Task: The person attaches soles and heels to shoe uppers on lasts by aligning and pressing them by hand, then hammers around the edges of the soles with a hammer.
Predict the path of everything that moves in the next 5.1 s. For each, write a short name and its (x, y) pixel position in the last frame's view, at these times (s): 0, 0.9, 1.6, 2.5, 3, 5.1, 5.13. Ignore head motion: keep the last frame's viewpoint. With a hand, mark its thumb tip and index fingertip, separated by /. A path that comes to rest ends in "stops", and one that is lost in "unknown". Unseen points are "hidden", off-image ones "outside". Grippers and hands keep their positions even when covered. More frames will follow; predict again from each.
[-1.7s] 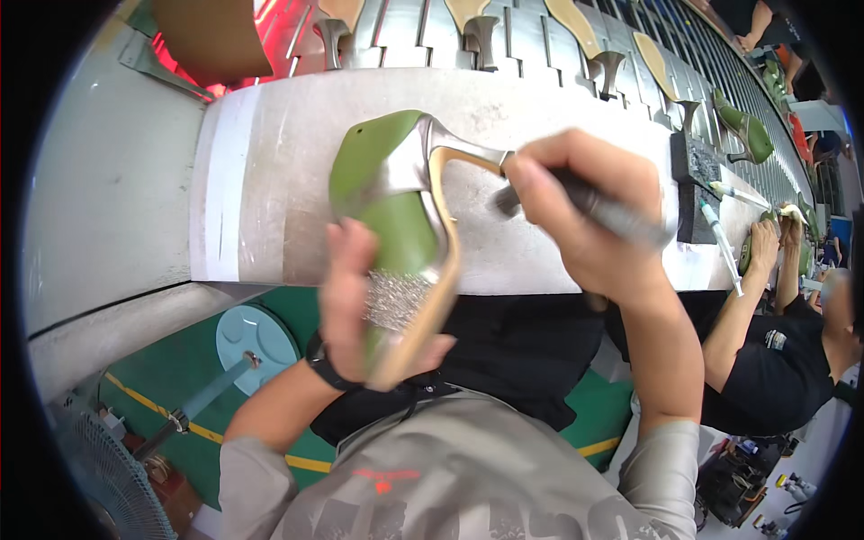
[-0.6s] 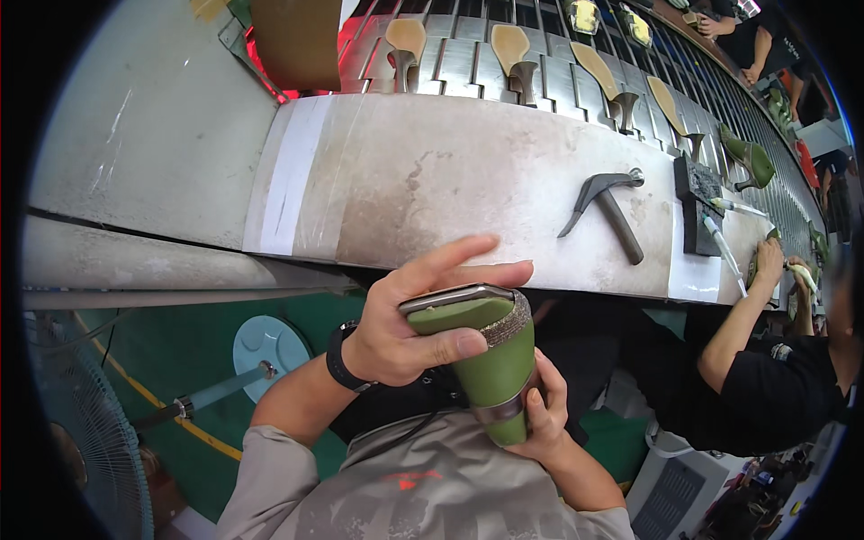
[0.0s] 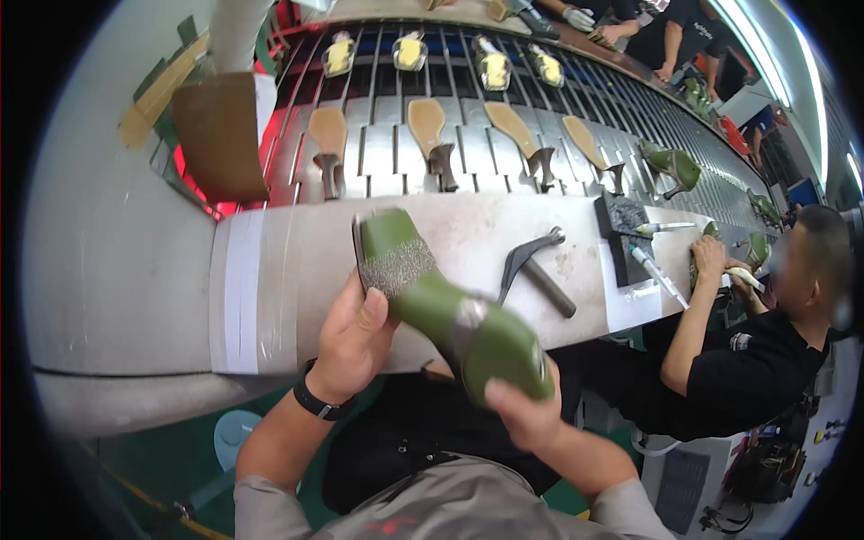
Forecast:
green high-heeled shoe on last: (445, 313) (394, 123) stops
tan sole with metallic heel: (587, 143) (584, 138) (541, 57) (462, 320) (462, 252) (465, 337) (466, 336)
shoe upper on green last: (545, 63) (545, 63) (545, 63) (340, 256) (310, 232) (366, 234) (366, 233)
left hand: (374, 291)/(402, 244) (453, 294)/(460, 271) (447, 296)/(449, 264) (363, 265)/(341, 234) (287, 195)/(324, 193) (291, 204)/(329, 187) (291, 205)/(329, 188)
right hand: (491, 384)/(487, 319) (597, 172)/(596, 170) (538, 72)/(563, 62) (423, 277)/(397, 306) (450, 221)/(441, 237) (445, 387)/(439, 382) (445, 389)/(439, 384)

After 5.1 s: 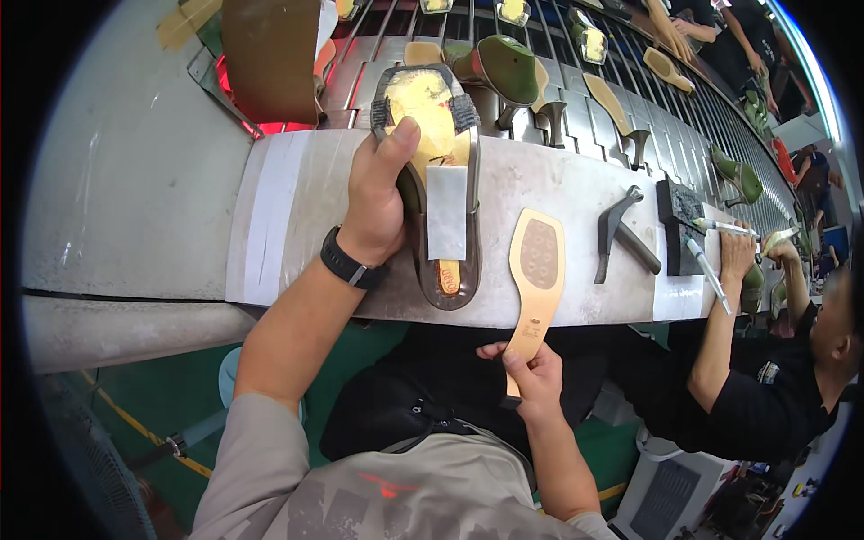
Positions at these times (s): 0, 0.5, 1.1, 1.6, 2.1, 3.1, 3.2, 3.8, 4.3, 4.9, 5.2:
tan sole with metallic heel: (535, 297) (574, 332) (545, 367) (536, 369) (542, 376) (528, 273) (537, 257) (609, 252) (604, 264) (424, 422) (421, 419)
shoe upper on green last: (435, 175) (473, 194) (504, 218) (504, 235) (511, 241) (445, 287) (446, 268) (510, 188) (493, 191) (379, 320) (377, 320)
left hand: (402, 117)/(440, 111) (497, 184)/(497, 106) (545, 286)/(595, 233) (488, 233)/(600, 265) (522, 264)/(604, 277) (581, 61)/(590, 115) outside/(596, 78) (613, 305)/(607, 170) (606, 324)/(598, 191) (457, 449)/(462, 327) (459, 449)/(450, 322)
right hand: (506, 349)/(498, 343) (543, 354)/(535, 339) (551, 387)/(509, 389) (537, 401)/(502, 405) (545, 403)/(509, 410) (544, 358)/(516, 342) (556, 333)/(523, 315) (611, 286)/(571, 275) (592, 311)/(559, 302) (483, 414)/(512, 391) (477, 406)/(512, 384)

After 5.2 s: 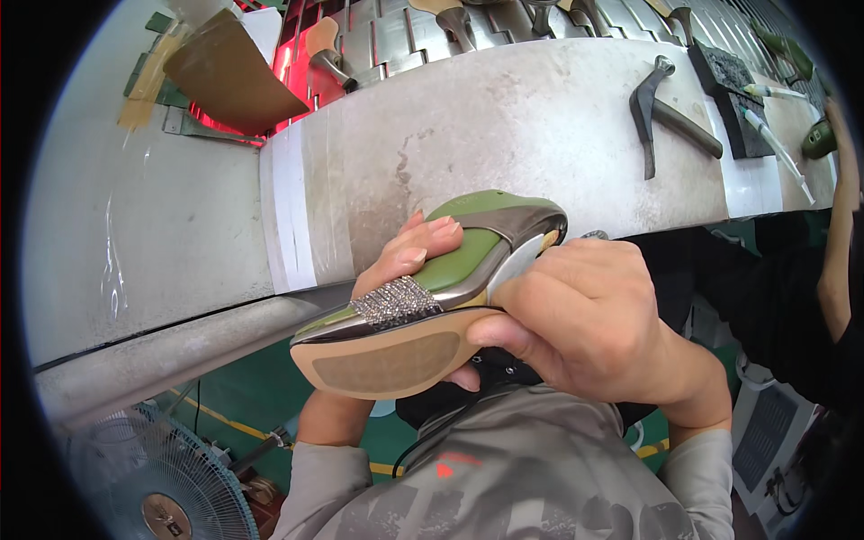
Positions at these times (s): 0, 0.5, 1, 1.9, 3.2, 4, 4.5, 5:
tan sole with metallic heel: (416, 351) (447, 374) (586, 131) (498, 275) (480, 230) (550, 205) stops
shoe upper on green last: (450, 266) (474, 279) (533, 113) (460, 208) (503, 198) (512, 210) (499, 209) (506, 210)
left hand: (485, 386)/(426, 243) (507, 383)/(460, 267) (461, 116)/(493, 102) (380, 93)/(496, 133) (450, 81)/(477, 90) (514, 18)/(539, 74) (499, 43)/(539, 79) (505, 32)/(540, 81)
right hand: (476, 333)/(518, 305) (508, 327)/(559, 330) (605, 145)/(536, 179) (538, 291)/(491, 271) (532, 84)/(526, 137) (532, 95)/(574, 124) (513, 153)/(549, 183) (508, 145)/(540, 171)

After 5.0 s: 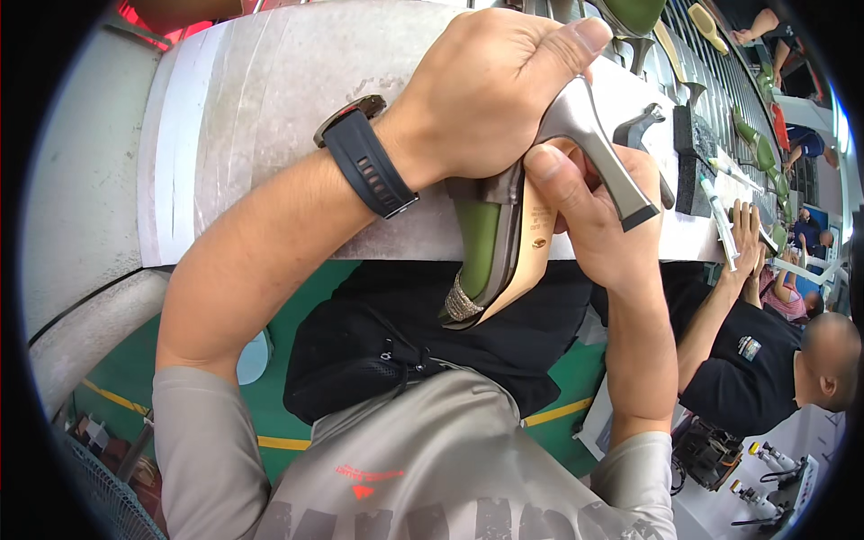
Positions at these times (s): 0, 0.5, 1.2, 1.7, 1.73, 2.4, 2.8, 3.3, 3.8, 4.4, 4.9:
dark cobbler's hammer: (637, 131) (637, 131) (637, 131) (637, 131) (637, 131) (637, 131) (637, 131) (637, 131) (638, 148) (650, 242) (566, 288)
tan sole with metallic heel: (537, 223) (531, 229) (539, 222) (502, 153) (498, 156) (461, 199) (494, 198) (493, 190) (526, 181) (546, 170) (509, 193)
shoe upper on green last: (486, 216) (483, 217) (486, 212) (466, 185) (456, 182) (453, 151) (459, 141) (485, 137) (498, 134) (516, 144) (511, 134)
left hand: (596, 30)/(574, 88) (612, 23)/(585, 85) (608, 29)/(581, 86) (466, 54)/(443, 20) (452, 108)/(428, 38) (425, 214)/(418, 160) (458, 207)/(439, 154) (464, 192)/(477, 83) (476, 180)/(487, 77) (519, 190)/(559, 65) (525, 133)/(533, 78)
right hand: (523, 146)/(532, 181) (503, 167)/(530, 180) (510, 262)/(556, 233) (494, 167)/(541, 126) (503, 173)/(545, 121) (472, 186)/(514, 173) (488, 198)/(509, 168) (520, 185)/(555, 100) (623, 152)/(650, 128) (618, 220)/(639, 178) (525, 251)/(551, 211)

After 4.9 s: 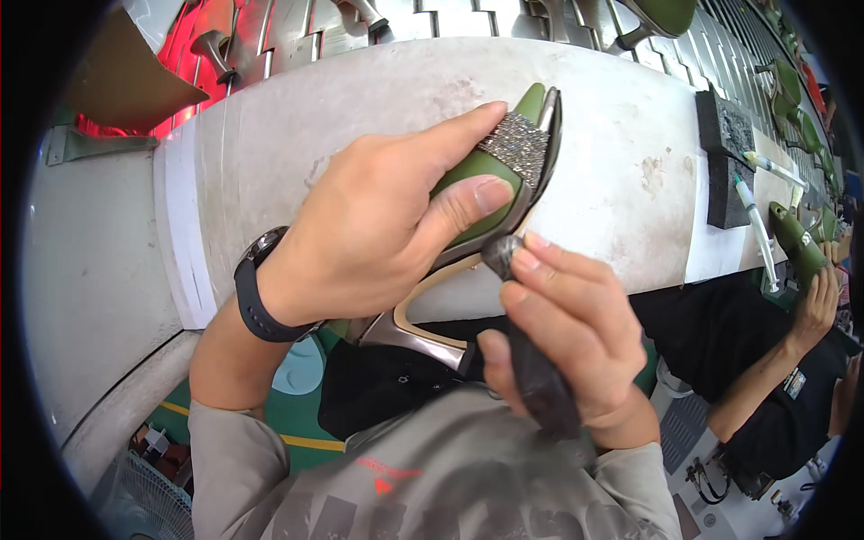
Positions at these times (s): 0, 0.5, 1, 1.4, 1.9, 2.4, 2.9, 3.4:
dark cobbler's hammer: (537, 362) (479, 394) (651, 281) (626, 235) (682, 109) (601, 338) (674, 171) (624, 326)
tan sole with metallic heel: (475, 259) (477, 261) (532, 211) (522, 207) (528, 199) (539, 209) (530, 210) (540, 188)
shoe upper on green last: (473, 189) (488, 183) (487, 202) (487, 214) (493, 215) (492, 219) (497, 222) (501, 217)
left hand: (486, 188)/(495, 109) (491, 185)/(502, 110) (516, 242)/(529, 79) (494, 264)/(539, 98) (489, 268)/(532, 99) (491, 274)/(516, 106) (490, 285)/(506, 115) (491, 277)/(507, 114)
right hand: (497, 319)/(512, 285) (431, 353)/(439, 312) (627, 254)/(614, 209) (620, 213)/(591, 180) (613, 81)/(592, 75) (539, 334)/(569, 275) (632, 179)/(615, 143) (555, 302)/(568, 246)

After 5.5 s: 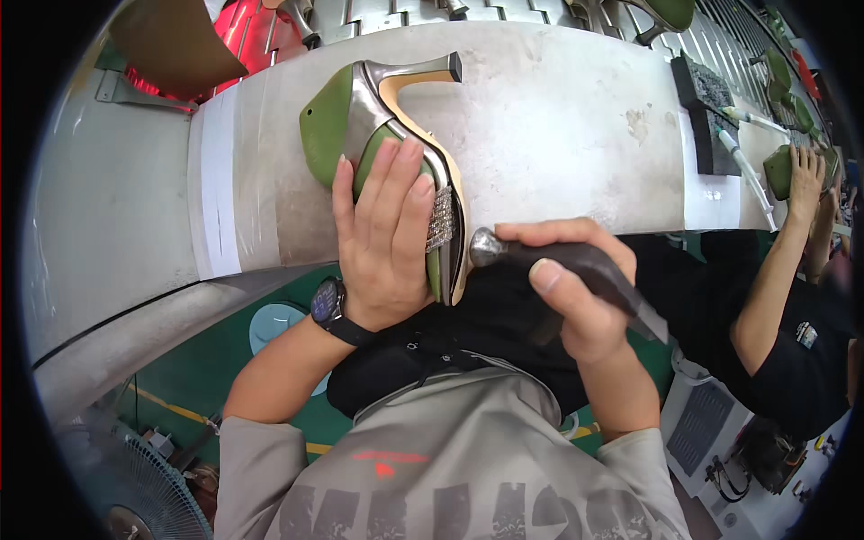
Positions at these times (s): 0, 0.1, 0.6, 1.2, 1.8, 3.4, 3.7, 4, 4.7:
dark cobbler's hammer: (574, 270) (591, 234) (566, 216) (548, 317) (553, 190) (522, 94) (456, 79) (483, 80) (484, 67)
tan sole with metallic heel: (454, 175) (456, 177) (452, 171) (448, 163) (426, 150) hidden (433, 179) (444, 193) (445, 173)
shoe upper on green last: (385, 151) (388, 150) (386, 149) (383, 147) (368, 156) hidden (382, 193) (392, 196) (402, 184)
right hand: (536, 265)/(526, 230) (559, 233)/(539, 197) (523, 239)/(511, 193) (491, 332)/(495, 274) (523, 212)/(517, 174) (474, 117)/(488, 133) (408, 73)/(410, 86) (500, 7)/(472, 48) (495, 4)/(473, 45)

